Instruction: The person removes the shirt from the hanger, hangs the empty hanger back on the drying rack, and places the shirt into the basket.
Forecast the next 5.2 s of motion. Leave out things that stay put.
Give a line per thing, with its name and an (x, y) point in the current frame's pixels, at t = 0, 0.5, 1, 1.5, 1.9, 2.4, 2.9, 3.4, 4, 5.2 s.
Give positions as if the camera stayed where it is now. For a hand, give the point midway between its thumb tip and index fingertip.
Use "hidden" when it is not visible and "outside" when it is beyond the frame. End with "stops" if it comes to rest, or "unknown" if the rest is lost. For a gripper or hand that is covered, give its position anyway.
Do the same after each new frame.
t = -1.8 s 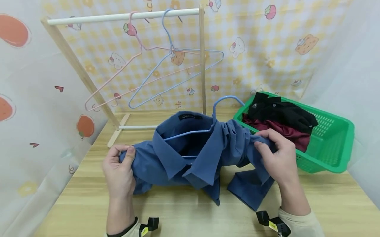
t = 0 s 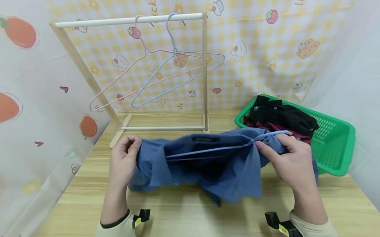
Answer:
blue collared shirt: (211, 168) (212, 164) (209, 165) (210, 166) (212, 169) (211, 171) (211, 172) (209, 176) (211, 173) (208, 176)
blue clothes hanger: (246, 148) (239, 144) (243, 143) (230, 144) (226, 151) (216, 152) (195, 151) (216, 156) (227, 148) (219, 154)
left hand: (141, 141) (154, 144) (141, 144) (149, 146) (161, 156) (148, 161) (125, 160) (144, 160) (147, 151) (151, 153)
right hand: (265, 150) (260, 145) (260, 143) (250, 141) (237, 135) (240, 153) (255, 149) (246, 155) (249, 151) (231, 150)

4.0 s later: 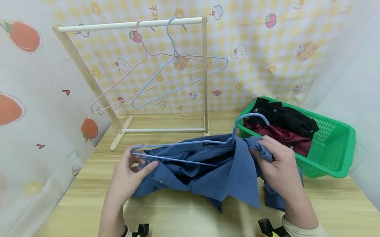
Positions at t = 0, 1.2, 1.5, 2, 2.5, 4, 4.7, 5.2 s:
blue collared shirt: (211, 174) (208, 178) (208, 176) (206, 171) (208, 171) (206, 170) (203, 173) (202, 173)
blue clothes hanger: (227, 150) (219, 155) (221, 158) (201, 149) (208, 152) (178, 146) (158, 146) (159, 139)
left hand: (148, 153) (152, 154) (149, 154) (126, 152) (137, 153) (97, 151) (86, 153) (93, 149)
right hand: (249, 152) (231, 152) (224, 157) (241, 155) (243, 154) (249, 153) (264, 152) unknown

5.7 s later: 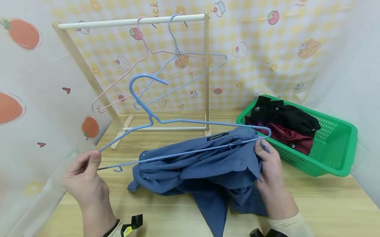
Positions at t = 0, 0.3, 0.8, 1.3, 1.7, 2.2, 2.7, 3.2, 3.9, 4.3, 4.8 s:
blue collared shirt: (205, 172) (197, 175) (195, 179) (193, 183) (177, 183) (177, 183) (177, 183) (177, 183) (177, 183) (177, 183) (173, 191)
blue clothes hanger: (161, 135) (131, 101) (149, 109) (158, 115) (160, 116) (140, 105) (111, 67) (140, 82) (173, 111) (181, 110) (195, 117)
left hand: (93, 150) (77, 149) (83, 147) (86, 147) (87, 147) (59, 142) (65, 135) (103, 139) (129, 153) (131, 150) (135, 147)
right hand: (252, 139) (236, 148) (220, 157) (214, 176) (251, 109) (228, 99) (207, 73) (203, 67) (201, 85) (153, 160) (140, 169)

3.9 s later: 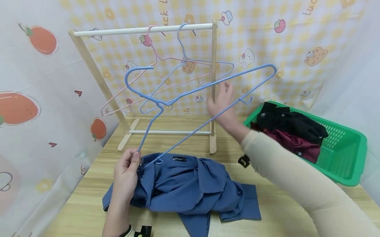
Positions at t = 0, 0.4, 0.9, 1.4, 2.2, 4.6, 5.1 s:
blue collared shirt: (185, 186) (185, 186) (179, 193) (177, 192) (177, 200) (179, 195) (179, 195)
blue clothes hanger: (180, 115) (188, 114) (201, 121) (204, 127) (195, 79) hidden (132, 76)
left hand: (137, 154) (139, 152) (143, 149) (147, 149) (141, 128) unknown
right hand: (207, 90) (159, 163) (147, 171) (150, 179) (152, 197) (211, 94) (211, 94)

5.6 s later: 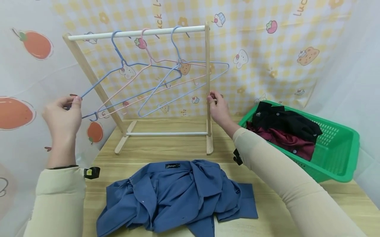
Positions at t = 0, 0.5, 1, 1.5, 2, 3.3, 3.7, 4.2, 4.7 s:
blue collared shirt: (176, 196) (176, 196) (176, 196) (176, 196) (180, 195) (212, 192) (214, 190) (210, 191) (217, 192)
left hand: (73, 96) (78, 96) (137, 103) (165, 142) unknown
right hand: (205, 94) (211, 91) (219, 97) (215, 130) (214, 169) (196, 182) (202, 182) (206, 196) (203, 203)

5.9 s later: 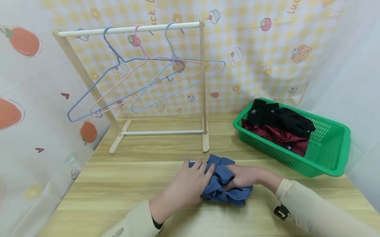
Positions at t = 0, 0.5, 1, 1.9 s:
blue collared shirt: (221, 182) (219, 185) (217, 184) (210, 188)
right hand: (217, 186) (218, 170) (215, 170) (212, 191)

